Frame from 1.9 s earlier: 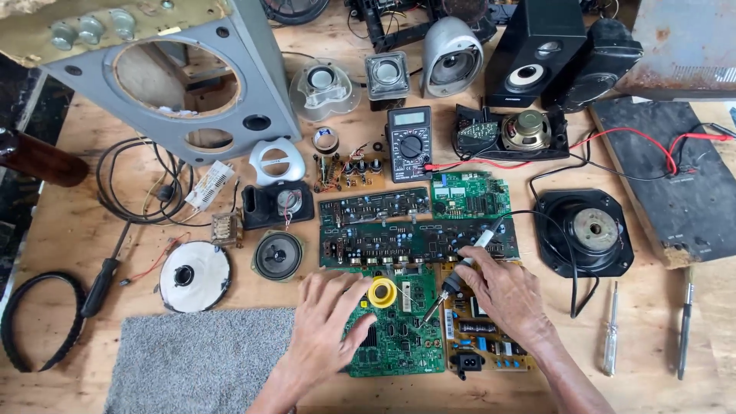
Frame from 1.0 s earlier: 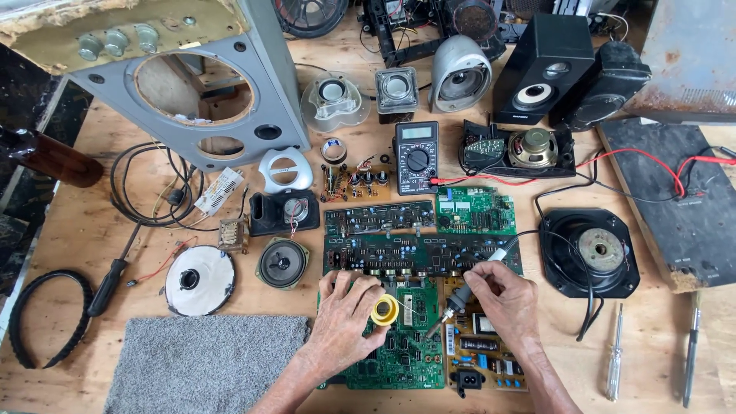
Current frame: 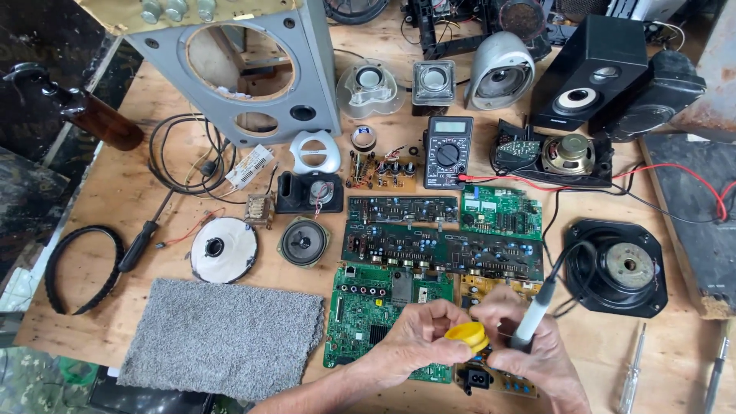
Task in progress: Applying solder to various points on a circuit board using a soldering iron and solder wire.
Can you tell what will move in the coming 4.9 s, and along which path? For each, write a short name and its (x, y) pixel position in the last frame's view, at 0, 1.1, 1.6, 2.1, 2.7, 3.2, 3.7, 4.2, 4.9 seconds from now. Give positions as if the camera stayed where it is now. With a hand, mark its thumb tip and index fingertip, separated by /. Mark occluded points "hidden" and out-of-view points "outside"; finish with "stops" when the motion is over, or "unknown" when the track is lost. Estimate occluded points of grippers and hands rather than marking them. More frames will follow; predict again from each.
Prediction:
yellow spool of solder wire: (467, 337) (461, 320) (447, 347) (447, 357) (435, 347) (390, 291) (367, 255) (364, 256) (371, 265)
grey corded soldering iron: (528, 325) (535, 320) (528, 326) (527, 336) (546, 329) (676, 343) (627, 306) (646, 321) (486, 264)
left hand: (468, 351)/(468, 330) (451, 322)/(455, 319) (436, 344)/(446, 343) (438, 355)/(440, 359) (425, 348)/(427, 347) (387, 302)/(387, 291) (373, 266)/(363, 245) (370, 267)/(366, 254) (359, 266)/(369, 257)
right hand: (487, 354)/(480, 313) (485, 322)/(484, 311) (484, 330)/(480, 331) (481, 337)/(479, 340) (508, 322)/(504, 328) (681, 311)/(647, 317) (618, 275)/(591, 279) (593, 303)/(609, 288) (446, 281)/(442, 266)

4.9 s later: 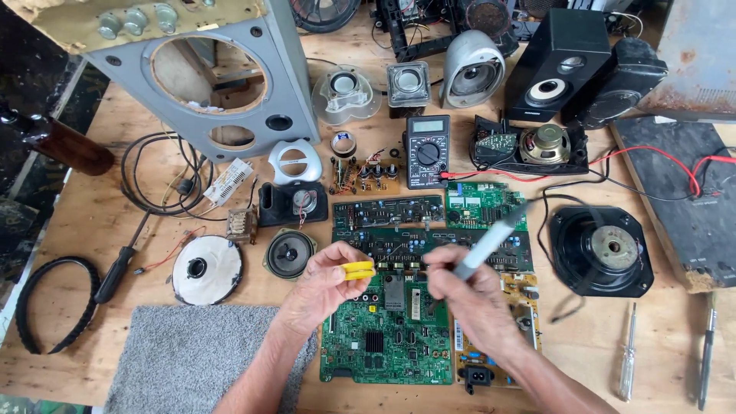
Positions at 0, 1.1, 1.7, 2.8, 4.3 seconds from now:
yellow spool of solder wire: (359, 270) (378, 275) (375, 283) (379, 282) (372, 276)
grey corded soldering iron: (474, 259) (448, 263) (449, 269) (442, 261) (475, 259)
left hand: (347, 272)/(356, 262) (369, 281)/(379, 274) (365, 283)/(371, 285) (373, 290)/(378, 280) (359, 281)/(367, 274)
right hand: (436, 280)/(431, 264) (406, 275)/(401, 273) (405, 279)/(401, 279) (397, 287)/(401, 279) (429, 263)/(435, 263)

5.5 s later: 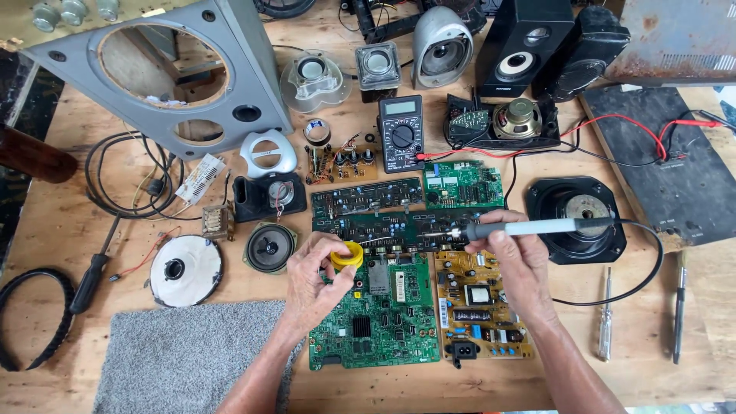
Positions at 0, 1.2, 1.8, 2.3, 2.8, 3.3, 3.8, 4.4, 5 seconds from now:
yellow spool of solder wire: (347, 255) (367, 257) (368, 255) (367, 255) (368, 254) (368, 256) (368, 257) (354, 255) (352, 252)
grey corded soldering iron: (506, 229) (477, 240) (475, 242) (476, 241) (475, 242) (475, 241) (475, 242) (465, 238) (457, 234)
left hand: (353, 267)/(348, 256) (376, 267)/(364, 252) (373, 267)/(364, 251) (373, 266)/(364, 251) (375, 266)/(364, 250) (374, 267)/(366, 252) (375, 268)/(367, 252) (360, 267)/(351, 249) (358, 265)/(349, 246)
right hand: (497, 230)/(483, 221) (470, 246)/(468, 230) (466, 248)/(463, 231) (469, 247)/(466, 231) (468, 247)/(467, 230) (468, 248)/(465, 231) (467, 247)/(464, 230) (458, 243)/(454, 227) (448, 238)/(445, 223)

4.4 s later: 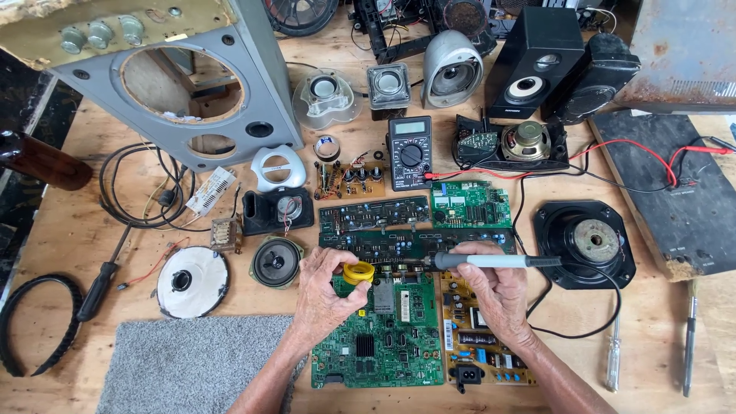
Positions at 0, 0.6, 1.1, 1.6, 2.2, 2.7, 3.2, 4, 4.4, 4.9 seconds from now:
yellow spool of solder wire: (359, 273) (357, 270) (357, 273) (357, 273) (355, 272) (354, 272) (352, 270) (346, 271) stops
grey corded soldering iron: (471, 261) (463, 257) (459, 259) (459, 260) (457, 260) (456, 260) (454, 260) (450, 263) stops
left hand: (364, 285)/(356, 266) (363, 283)/(355, 264) (363, 285)/(355, 265) (362, 285)/(353, 265) (362, 284)/(352, 266) (361, 284)/(350, 266) (358, 284)/(348, 267) (352, 284)/(342, 266) stops
right hand: (464, 265)/(460, 250) (454, 261)/(451, 245) (451, 263)/(448, 248) (450, 264)/(448, 248) (449, 265)/(446, 248) (447, 265)/(444, 249) (445, 266)/(443, 249) (441, 269)/(438, 251) stops

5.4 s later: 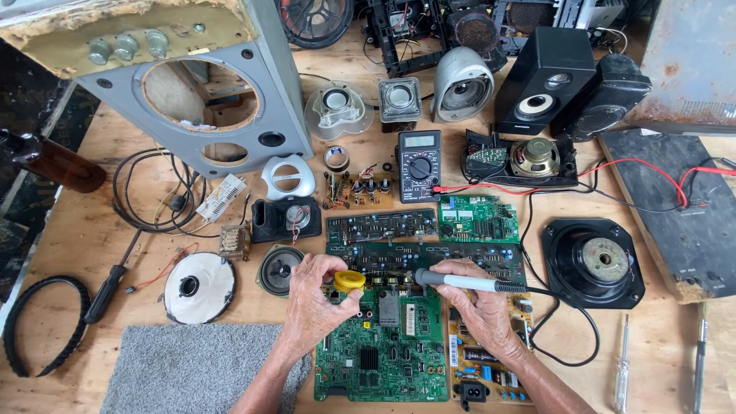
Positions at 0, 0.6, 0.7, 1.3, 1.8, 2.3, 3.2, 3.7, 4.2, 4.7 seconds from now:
yellow spool of solder wire: (348, 281) (346, 275) (349, 273) (382, 257) (378, 257) stops
grey corded soldering iron: (451, 281) (509, 259) (512, 257) (483, 262) (478, 260) (478, 261) (476, 262) (474, 263) (474, 263) (483, 263)
left hand: (355, 294)/(345, 276) (353, 285)/(348, 274) (356, 284)/(351, 274) (385, 271)/(384, 256) (381, 271)/(381, 256) stops
right hand: (443, 287)/(439, 267) (504, 265)/(503, 248) (508, 263)/(507, 247) (474, 264)/(474, 249) (469, 266)/(469, 250) (467, 267)/(467, 249) (466, 267)/(465, 251) (464, 268)/(464, 251) (464, 269)/(463, 252) (473, 269)/(472, 250)

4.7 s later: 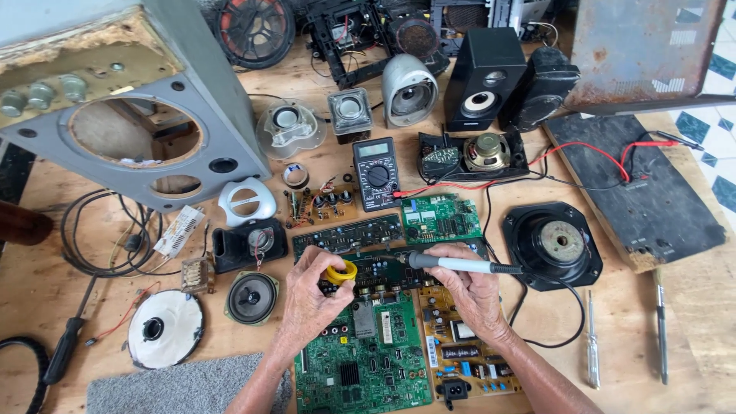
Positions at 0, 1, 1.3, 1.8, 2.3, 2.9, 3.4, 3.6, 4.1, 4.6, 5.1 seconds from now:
yellow spool of solder wire: (340, 271) (367, 277) (377, 285) (415, 292) (421, 293) stops
grey corded soldering iron: (445, 263) (524, 254) (525, 258) (531, 262) (526, 262) (526, 264) (525, 265) stops
left hand: (348, 283)/(343, 272) (376, 289)/(367, 282) (385, 301)/(380, 290) (421, 310)/(421, 290) (427, 312)/(420, 285) stops
right hand: (436, 270)/(434, 252) (516, 254)/(514, 244) (518, 261)/(518, 247) (525, 263)/(518, 253) (518, 262)/(513, 255) (518, 264)/(513, 257) (517, 265)/(512, 256) (518, 266)/(514, 258) (517, 267)/(514, 257) (515, 268)/(513, 260) (513, 269)/(508, 261)

